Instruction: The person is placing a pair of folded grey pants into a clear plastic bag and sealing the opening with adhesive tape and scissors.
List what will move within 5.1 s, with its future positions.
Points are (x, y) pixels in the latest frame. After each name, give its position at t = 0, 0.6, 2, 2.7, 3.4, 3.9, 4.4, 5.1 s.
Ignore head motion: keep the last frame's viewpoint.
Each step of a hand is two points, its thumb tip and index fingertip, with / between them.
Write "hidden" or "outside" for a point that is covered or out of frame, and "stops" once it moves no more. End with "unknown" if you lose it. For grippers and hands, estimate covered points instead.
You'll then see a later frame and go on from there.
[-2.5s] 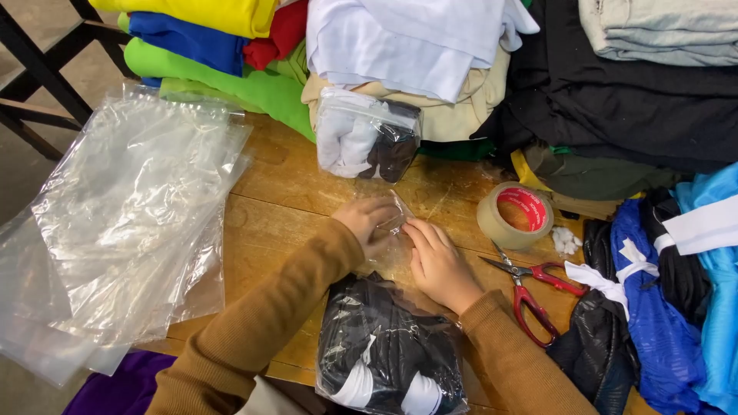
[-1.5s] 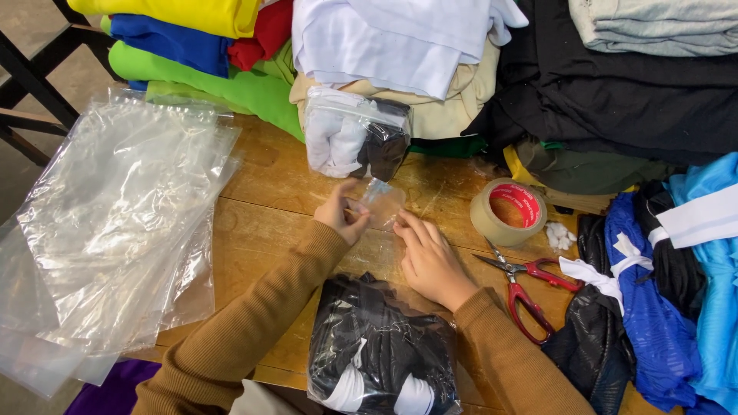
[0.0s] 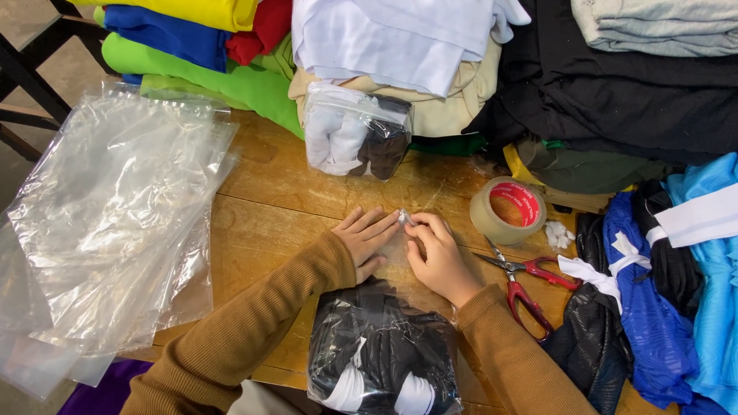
left hand: (384, 261)/(400, 226) (390, 253)/(386, 232) (387, 259)/(401, 218) stops
right hand: (412, 243)/(407, 232) (411, 246)/(405, 225) (514, 203)/(523, 194) (534, 192)/(531, 195) (424, 270)/(422, 254) (421, 267)/(415, 247) (412, 250)/(415, 246) (406, 260)/(403, 254)

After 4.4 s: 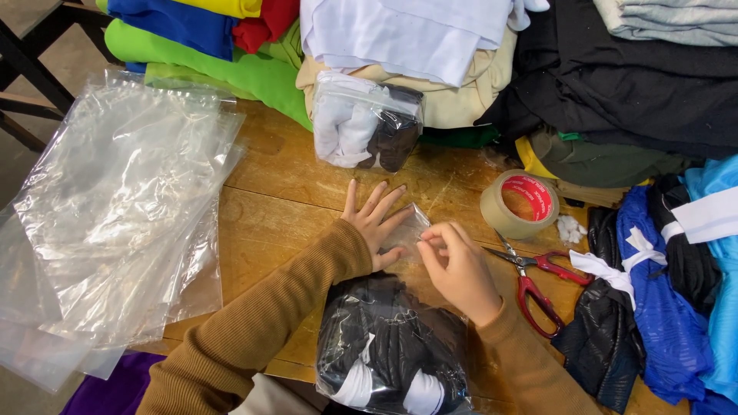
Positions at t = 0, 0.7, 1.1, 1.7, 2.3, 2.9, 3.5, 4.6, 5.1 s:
roll of clear tape with red core: (519, 204) (519, 204) (519, 204) (519, 204) (519, 204) (519, 204) (519, 204) (517, 202) (460, 207)
left hand: (401, 253)/(411, 209) (396, 241)/(411, 209) (396, 241)/(410, 209) (394, 241)/(410, 209) (404, 251)/(409, 209) (405, 266)/(410, 209) (407, 273)/(411, 208) (410, 252)/(410, 194) (411, 217)/(403, 189)
right hand: (422, 245)/(425, 240) (416, 255)/(412, 248) (415, 257)/(427, 243) (413, 257)/(421, 254) (408, 262)/(417, 258) (416, 272)/(414, 255) (421, 270)/(405, 249) (501, 233)/(518, 216) (451, 247)/(459, 235)

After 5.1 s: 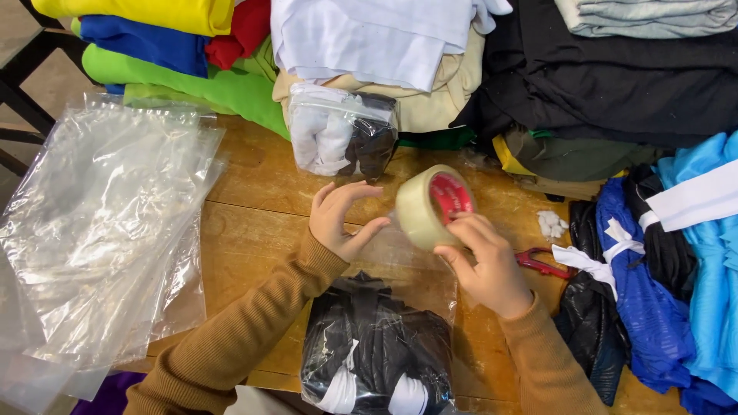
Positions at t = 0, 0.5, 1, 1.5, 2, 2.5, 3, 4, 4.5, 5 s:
roll of clear tape with red core: (436, 207) (417, 219) (440, 202) (426, 208) (454, 187) (473, 188) (476, 186) (470, 183) (483, 179) (476, 179)
left hand: (391, 220)/(381, 192) (385, 218)/(380, 220) (383, 209)/(380, 213) (390, 227)/(387, 227) (383, 215)/(380, 213) (403, 244)/(391, 204) (423, 238)/(423, 218) (431, 212)/(426, 210) (414, 204)/(409, 200) (409, 207)/(407, 202)
right hand: (432, 248)/(440, 235) (421, 257)/(423, 243) (476, 229)/(462, 220) (416, 239)/(431, 221) (465, 221)/(463, 213) (456, 226)/(466, 194) (456, 222)/(461, 213) (471, 213)/(467, 201) (486, 209)/(479, 198) (503, 290)/(521, 261)

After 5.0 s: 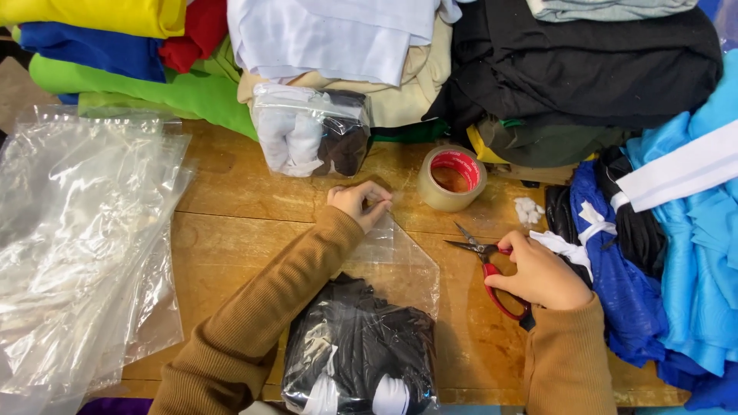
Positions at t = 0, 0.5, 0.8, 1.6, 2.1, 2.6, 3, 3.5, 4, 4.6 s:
red-handled scissors: (494, 261) (488, 263) (481, 263) (376, 197) (374, 203) (378, 202) (371, 203) (375, 203) (380, 202) (393, 205)
right hand: (485, 280)/(501, 249) (498, 287)/(512, 246) (504, 277)/(506, 252) (438, 200)/(422, 160) (432, 204)/(411, 167) (416, 183)/(415, 173) (412, 175)/(418, 178) (424, 197)/(410, 170) (430, 197)/(415, 172) (434, 193)/(426, 175)

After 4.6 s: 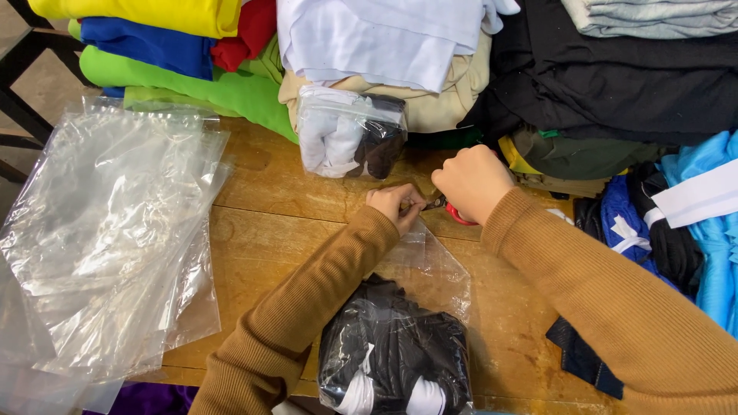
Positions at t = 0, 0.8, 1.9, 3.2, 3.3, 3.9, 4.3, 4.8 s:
red-handled scissors: (451, 205) (446, 208) (442, 203) (466, 193) (466, 191) (475, 212) (476, 205) (578, 197)
left hand: (421, 208)/(419, 204) (424, 207)/(421, 202) (424, 202)/(421, 199) (405, 187)/(401, 173) (409, 188)/(405, 176) (401, 187)/(402, 181) (400, 192)/(394, 193) (439, 216)/(424, 200)
right hand: (464, 199)/(457, 181) (458, 199)/(460, 197) (463, 221)/(453, 181) (478, 207)/(486, 163) (476, 210)/(487, 164) (474, 231)/(505, 192) (474, 226)/(507, 193) (548, 221)/(615, 188)

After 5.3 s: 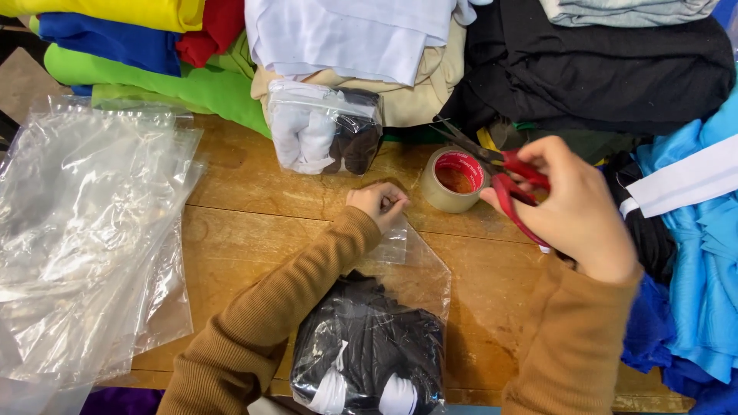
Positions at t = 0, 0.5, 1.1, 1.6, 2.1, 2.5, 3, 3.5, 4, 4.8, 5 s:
red-handled scissors: (505, 172) (448, 181) (450, 179) (458, 182) (470, 187) (478, 187) (459, 190) (443, 187) (462, 177) (515, 217) (532, 213)
left hand: (408, 201)/(404, 205) (403, 200)/(398, 199) (400, 195)/(396, 194) (405, 199)/(399, 198) (402, 198)/(402, 196) (404, 202)/(407, 200) (405, 211)/(408, 205) (404, 207)/(403, 202) (407, 197)/(404, 192) (433, 217)/(430, 212) (432, 217)/(422, 220)
right hand: (483, 201)/(519, 166) (449, 194)/(457, 174) (452, 190)/(460, 173) (459, 197)/(467, 177) (476, 212)/(491, 170) (490, 189)/(495, 159) (478, 206)/(467, 159) (463, 196)/(448, 156) (467, 205)/(482, 161) (506, 243)/(528, 219) (538, 230)/(542, 206)

